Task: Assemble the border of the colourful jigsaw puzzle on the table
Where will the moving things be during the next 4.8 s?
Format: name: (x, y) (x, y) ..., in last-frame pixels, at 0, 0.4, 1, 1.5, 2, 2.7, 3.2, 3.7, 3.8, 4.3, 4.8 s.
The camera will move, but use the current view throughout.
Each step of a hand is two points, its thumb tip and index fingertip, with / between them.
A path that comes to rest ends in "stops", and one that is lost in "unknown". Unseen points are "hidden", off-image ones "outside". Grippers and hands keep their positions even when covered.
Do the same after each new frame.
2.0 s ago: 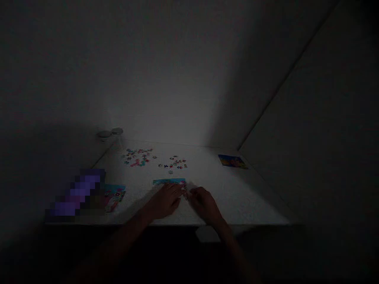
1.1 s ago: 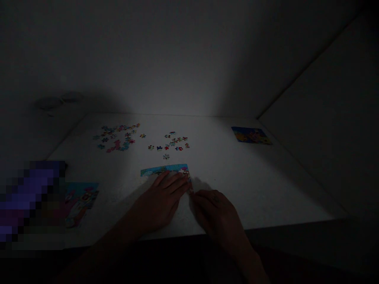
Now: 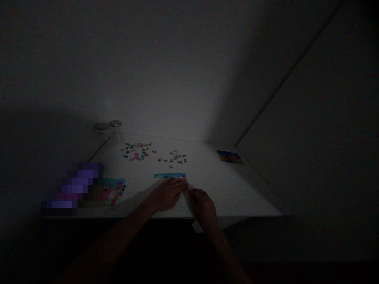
left hand: (180, 194)/(188, 188) (181, 193)/(188, 189) (181, 193)/(190, 189) (181, 194)/(190, 191) (179, 195)/(189, 191) (178, 196)/(190, 191) (178, 196)/(190, 191) (178, 197)/(189, 190) (178, 196)/(189, 190) (176, 191)/(183, 183) (174, 193)/(182, 176)
right hand: (192, 195)/(187, 193) (190, 196)/(185, 194) (190, 194)/(186, 194) (193, 197)/(190, 197) (194, 196)/(190, 197) (195, 196)/(190, 195) (194, 197)/(190, 196) (196, 194)/(190, 192) (196, 192)/(191, 190) (190, 161)/(188, 160) (188, 157)/(183, 155)

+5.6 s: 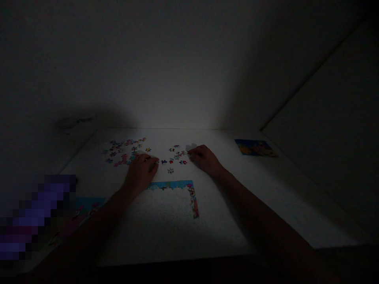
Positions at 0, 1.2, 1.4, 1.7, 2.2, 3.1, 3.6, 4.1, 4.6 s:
left hand: (157, 163)/(158, 161) (156, 167)/(160, 165) (156, 166)/(160, 164) (156, 165)/(161, 161) (156, 165)/(161, 162) (167, 173)/(173, 171) (170, 171)/(171, 173) stops
right hand: (192, 156)/(188, 153) (192, 155)/(188, 152) (191, 156)/(189, 155) (192, 155)/(188, 153) (190, 159)/(186, 155) (184, 163)/(179, 161) (186, 162)/(182, 162) stops

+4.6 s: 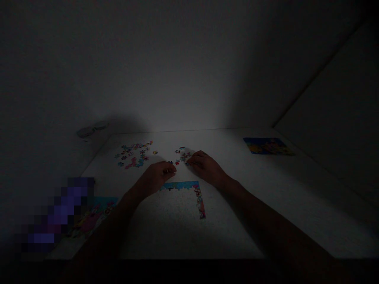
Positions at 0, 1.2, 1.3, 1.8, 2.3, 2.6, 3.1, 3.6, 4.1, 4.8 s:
grey-white puzzle piece: (174, 172) (198, 214) stops
left hand: (173, 174)/(174, 175) (198, 212)/(199, 214) (195, 212)/(200, 212) (193, 221)/(204, 218) (193, 224)/(203, 221) (186, 222)/(200, 214) (157, 183)/(166, 179) (161, 181)/(169, 178) (169, 188)/(171, 184) (169, 188)/(170, 185)
right hand: (192, 165)/(185, 164) (193, 190)/(186, 186) (193, 191)/(186, 186) (193, 191)/(185, 186) (197, 178)/(195, 175) (198, 179)/(196, 176) (200, 158)/(197, 158) (203, 155)/(200, 156) (201, 158)/(197, 156) (198, 161)/(195, 157)

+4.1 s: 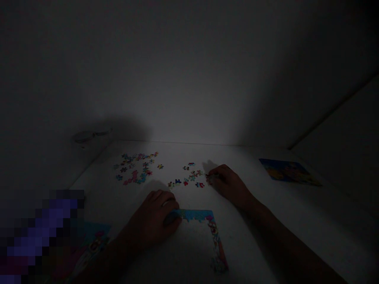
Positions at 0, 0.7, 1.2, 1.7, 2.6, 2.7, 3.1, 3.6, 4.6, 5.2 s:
left hand: (177, 217)/(179, 211) (177, 217)/(178, 212) (185, 233)/(188, 222) (180, 209)/(191, 202) (184, 222)/(191, 218) (184, 222)/(192, 218) (184, 223)/(192, 219) (184, 222)/(192, 218) (172, 186)/(174, 180) (168, 184)/(172, 184)
right hand: (214, 179)/(209, 176) (212, 183)/(207, 177) (210, 183)/(208, 178) (209, 185)/(207, 180) (212, 182)/(206, 180) (210, 184)/(205, 182) (209, 185)/(204, 185) (209, 185)/(204, 185) stops

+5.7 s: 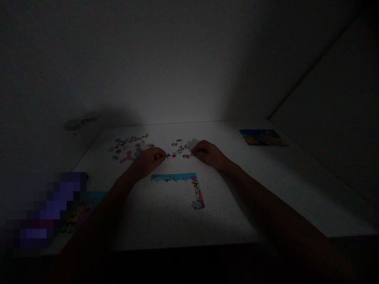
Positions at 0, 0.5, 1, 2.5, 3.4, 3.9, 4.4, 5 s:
left hand: (164, 157)/(164, 159) (165, 157)/(166, 157) (170, 155)/(173, 154) (174, 156)/(175, 156) (175, 154)/(178, 153) (175, 154)/(180, 148) (173, 154)/(176, 153) (174, 153)/(175, 153)
right hand: (196, 154)/(192, 155) (196, 154)/(192, 154) (199, 151)/(193, 149) (196, 149)/(193, 147) (195, 150)/(189, 148) (198, 147)/(194, 146) (203, 145)/(202, 146) (200, 152)/(199, 151)

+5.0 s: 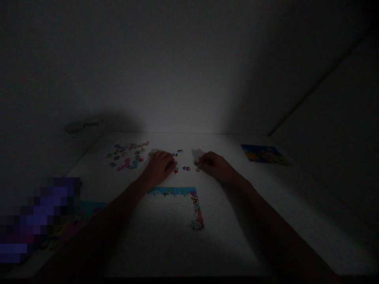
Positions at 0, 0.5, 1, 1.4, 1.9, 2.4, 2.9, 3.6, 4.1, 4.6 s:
teal patterned puzzle piece: (198, 169) (199, 170) (199, 169) (199, 173) (177, 216) (178, 216) (183, 226) (188, 225) stops
left hand: (174, 165)/(175, 164) (172, 167)/(176, 165) (172, 168)/(175, 165) (173, 166)/(176, 161) (168, 220)/(173, 220) (178, 223)/(183, 215) (183, 231)/(183, 225) (190, 228)/(186, 224) (187, 232)/(187, 226) (176, 238)/(189, 229)
right hand: (201, 166)/(200, 164) (200, 172)/(201, 172) (199, 166)/(197, 167) (201, 176)/(200, 174) (180, 223)/(180, 221) (196, 208)/(185, 185) (196, 230)/(178, 191) (196, 230)/(177, 192) (196, 231)/(180, 188) (191, 192)/(188, 179)

